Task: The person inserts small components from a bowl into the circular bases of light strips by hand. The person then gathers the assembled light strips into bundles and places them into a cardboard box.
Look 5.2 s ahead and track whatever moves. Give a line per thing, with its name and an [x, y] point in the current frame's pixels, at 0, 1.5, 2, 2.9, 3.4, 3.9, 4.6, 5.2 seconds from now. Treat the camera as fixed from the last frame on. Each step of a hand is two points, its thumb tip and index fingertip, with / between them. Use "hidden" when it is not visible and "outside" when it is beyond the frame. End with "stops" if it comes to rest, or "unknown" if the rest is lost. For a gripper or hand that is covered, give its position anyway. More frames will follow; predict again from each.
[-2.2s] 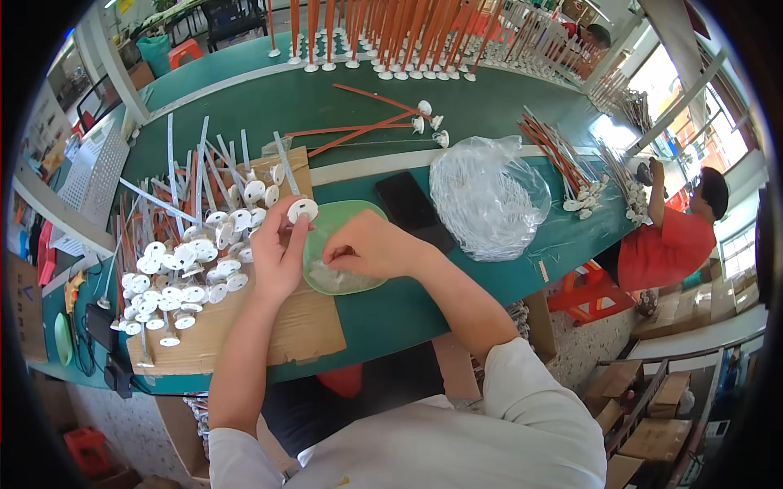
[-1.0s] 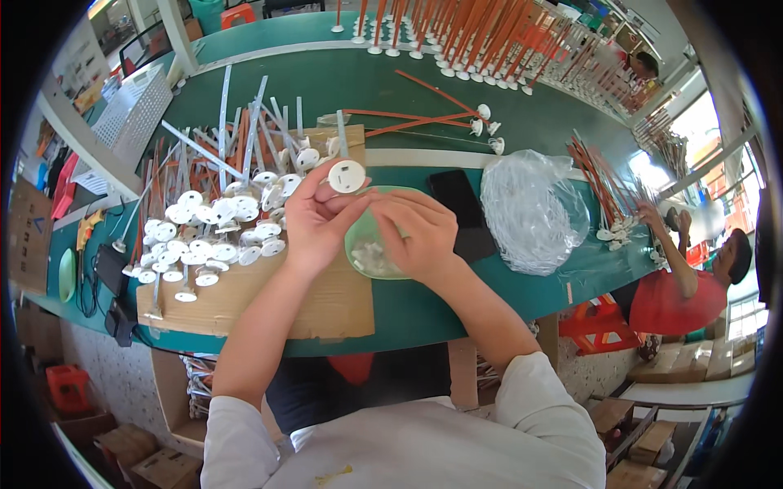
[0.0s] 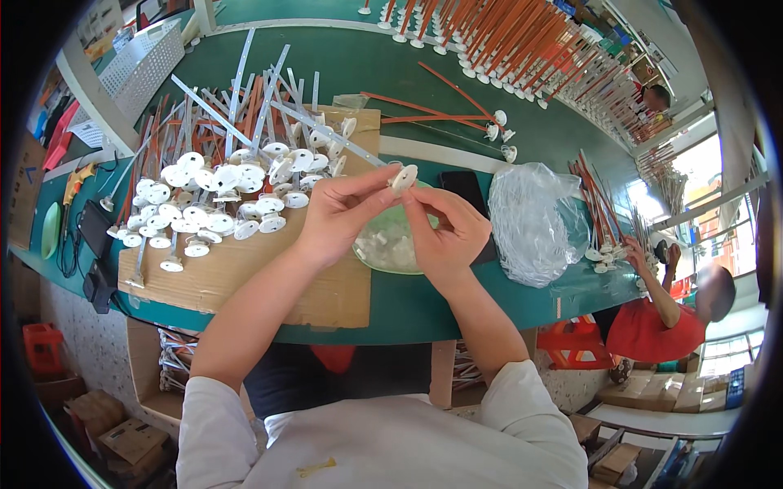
light strip with round white base: [345, 143] [302, 136] hidden hidden hidden hidden hidden hidden
light strip with round white base: [462, 136] [462, 136] [455, 124] [359, 117] [364, 130] [359, 128] [350, 125] [345, 125]
left hand: [390, 193]/[401, 164] [379, 187]/[376, 157] [376, 192]/[387, 168] [373, 175]/[376, 152] [370, 171]/[379, 153] [366, 170]/[374, 157] [367, 167]/[378, 159] [371, 175]/[383, 160]
right hand: [411, 195]/[419, 187] [324, 142]/[317, 129] [482, 139]/[479, 134] [381, 207]/[381, 199] [387, 216]/[383, 210] [383, 222]/[378, 206] [384, 235]/[381, 228] [395, 199]/[394, 188]

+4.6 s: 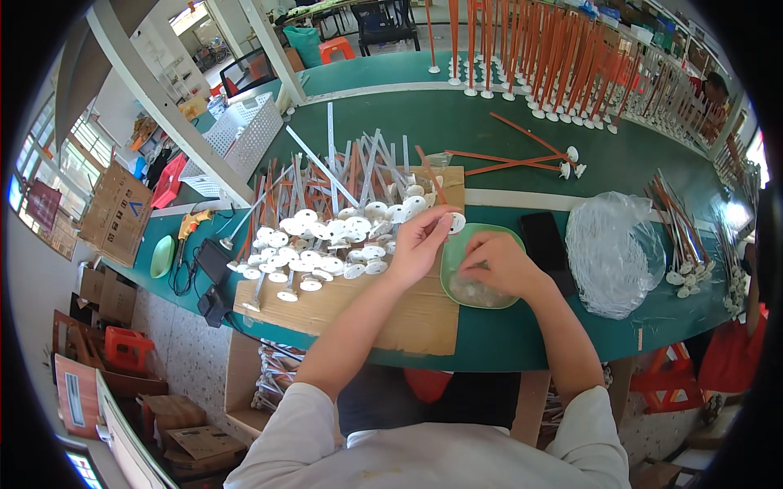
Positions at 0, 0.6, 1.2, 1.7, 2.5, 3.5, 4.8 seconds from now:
light strip with round white base: [436, 183] [432, 183] [450, 190] [438, 185] [432, 190] [417, 169] hidden
light strip with round white base: [519, 163] [519, 163] [519, 163] [519, 163] [519, 163] [519, 163] [493, 144]
left hand: [452, 218]/[462, 210] [456, 224]/[465, 211] [452, 223]/[465, 209] [450, 225]/[460, 205] [456, 238]/[462, 212] [459, 228]/[447, 179] [477, 242]/[483, 217]
right hand: [472, 276]/[470, 269] [478, 244]/[476, 234] [477, 238]/[479, 229] [486, 228]/[489, 221] [476, 236]/[476, 225] [479, 212]/[476, 202] [501, 182]/[495, 185]

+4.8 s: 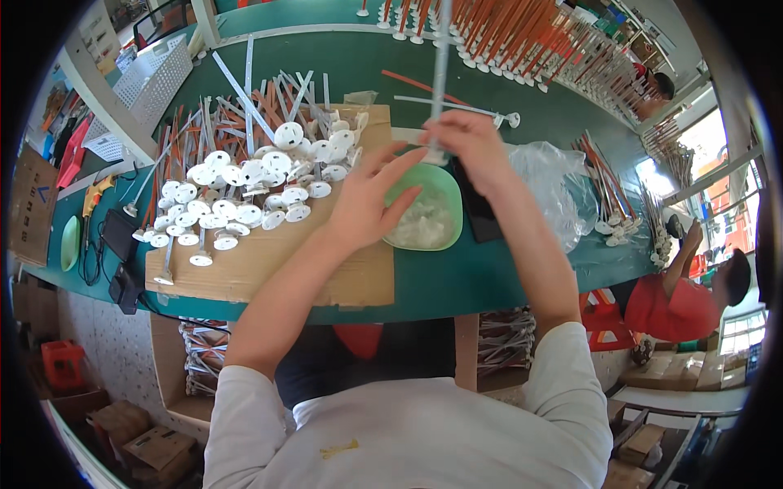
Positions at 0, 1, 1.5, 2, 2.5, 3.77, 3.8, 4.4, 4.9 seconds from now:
light strip with round white base: [439, 79] [356, 121] [357, 113] [366, 122] [375, 119] hidden hidden hidden hidden
light strip with round white base: [432, 90] [432, 90] [432, 90] [432, 90] [432, 90] [341, 99] [341, 113] [360, 120] [345, 92]
left hand: [414, 182]/[422, 154] [391, 160]/[388, 142] [405, 173]/[416, 145] [405, 174]/[418, 147] [412, 175]/[418, 147] [400, 181]/[405, 149] [400, 178]/[403, 147] [384, 152]/[393, 141] [384, 152]/[394, 130]
right hand: [438, 121]/[430, 125] [412, 198]/[404, 190] [424, 175]/[427, 166] [425, 181]/[427, 172] [419, 176]/[422, 167] [409, 152]/[408, 143] [408, 172]/[406, 163] [410, 201]/[404, 196] [408, 209]/[401, 198]

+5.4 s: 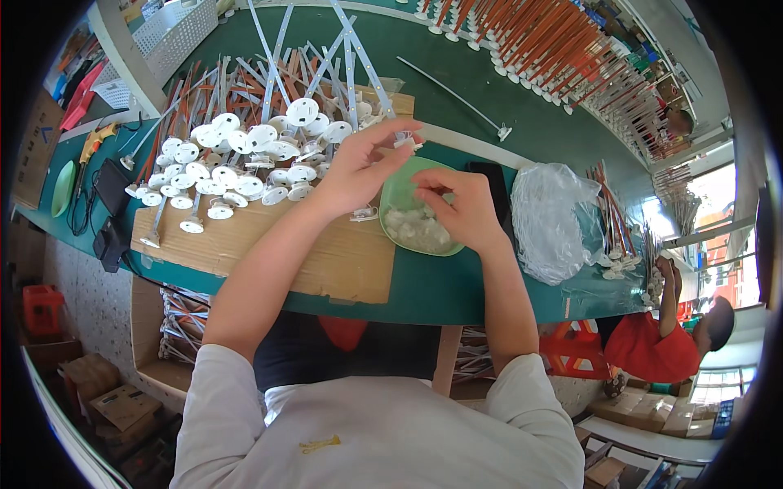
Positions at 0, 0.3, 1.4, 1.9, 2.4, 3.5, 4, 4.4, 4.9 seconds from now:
light strip with round white base: [374, 79] [368, 84] [383, 109] [391, 108] [396, 98] [372, 92] stops
light strip with round white base: [454, 93] [454, 93] [454, 93] [454, 93] [454, 93] [432, 77] [358, 93] [350, 84] [361, 95]
left hand: [411, 150]/[423, 124] [415, 156]/[430, 128] [416, 166]/[434, 146] [428, 169]/[443, 155] [414, 156]/[425, 137] [423, 176]/[442, 142] [411, 160]/[419, 141] [407, 146]/[426, 114] [416, 162]/[434, 129]
right hand: [426, 195]/[424, 186] [435, 180]/[437, 167] [440, 178]/[443, 175] [440, 175]/[442, 170] [427, 184]/[431, 171] [441, 143]/[434, 135] [410, 191]/[403, 184] [426, 169]/[430, 162] [434, 173]/[439, 165]

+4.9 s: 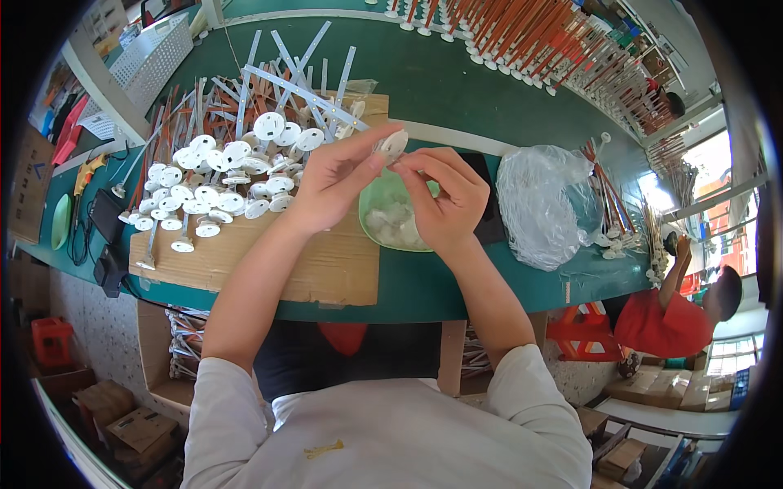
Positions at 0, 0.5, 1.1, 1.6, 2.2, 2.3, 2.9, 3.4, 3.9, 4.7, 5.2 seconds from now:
light strip with round white base: [321, 101] [324, 105] [342, 115] [370, 126] [383, 131] [382, 135] [373, 119] [371, 122] [352, 110] [408, 141] [418, 117]
left hand: [385, 160]/[401, 124] [383, 162]/[399, 130] [388, 161]/[404, 131] [381, 156]/[397, 127] [356, 151]/[409, 105] [354, 161]/[410, 110] [401, 175]/[385, 94] [406, 181]/[387, 97] [402, 181]/[390, 103] [404, 215]/[436, 183] [408, 194]/[426, 181]
right hand: [406, 169]/[410, 161] [406, 163]/[409, 158] [406, 162]/[410, 157] [406, 158]/[410, 156] [402, 157]/[412, 152] [410, 154]/[418, 148] [456, 138]/[447, 131] [446, 146]/[438, 141] [453, 150]/[450, 144] [487, 443]/[478, 447] [477, 389]/[481, 389]

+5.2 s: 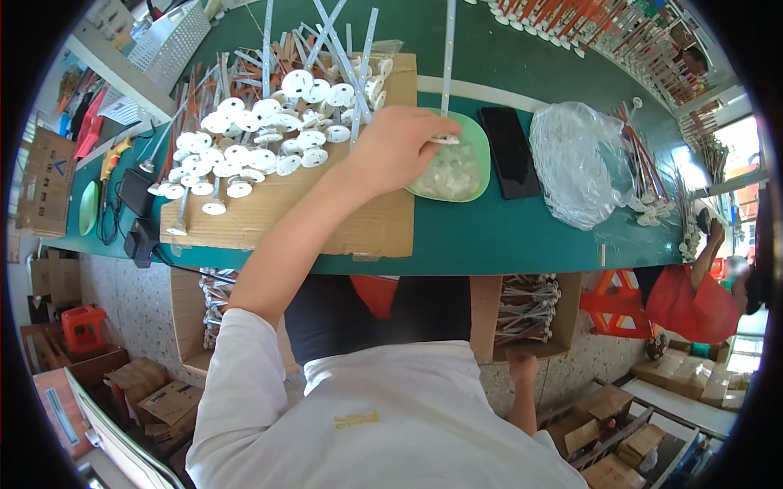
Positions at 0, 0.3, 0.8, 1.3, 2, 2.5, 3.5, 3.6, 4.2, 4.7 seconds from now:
light strip with round white base: [448, 67] [446, 58] [248, 76] [213, 169] [219, 158] [171, 185] hidden hidden hidden hidden
bundle of light strips with round white bases: hidden hidden hidden [369, 84] [310, 104] [212, 181] [187, 215] [183, 223] [194, 208] [190, 205]
left hand: [443, 144]/[460, 131] [455, 143]/[465, 117] [278, 185]/[257, 154] [300, 215]/[296, 208] [292, 171]/[279, 143] [219, 162]/[238, 156] [198, 189]/[216, 198] [194, 193]/[211, 200] [209, 180]/[225, 190] [197, 168]/[210, 155]
right hand: [510, 358]/[514, 358] [482, 371]/[485, 370] [525, 220]/[531, 218] [322, 40]/[343, 42] [260, 66]/[261, 70] [312, 113]/[332, 113] [268, 88]/[301, 76] [277, 83]/[299, 75] outside/[298, 7] [244, 198]/[235, 171]

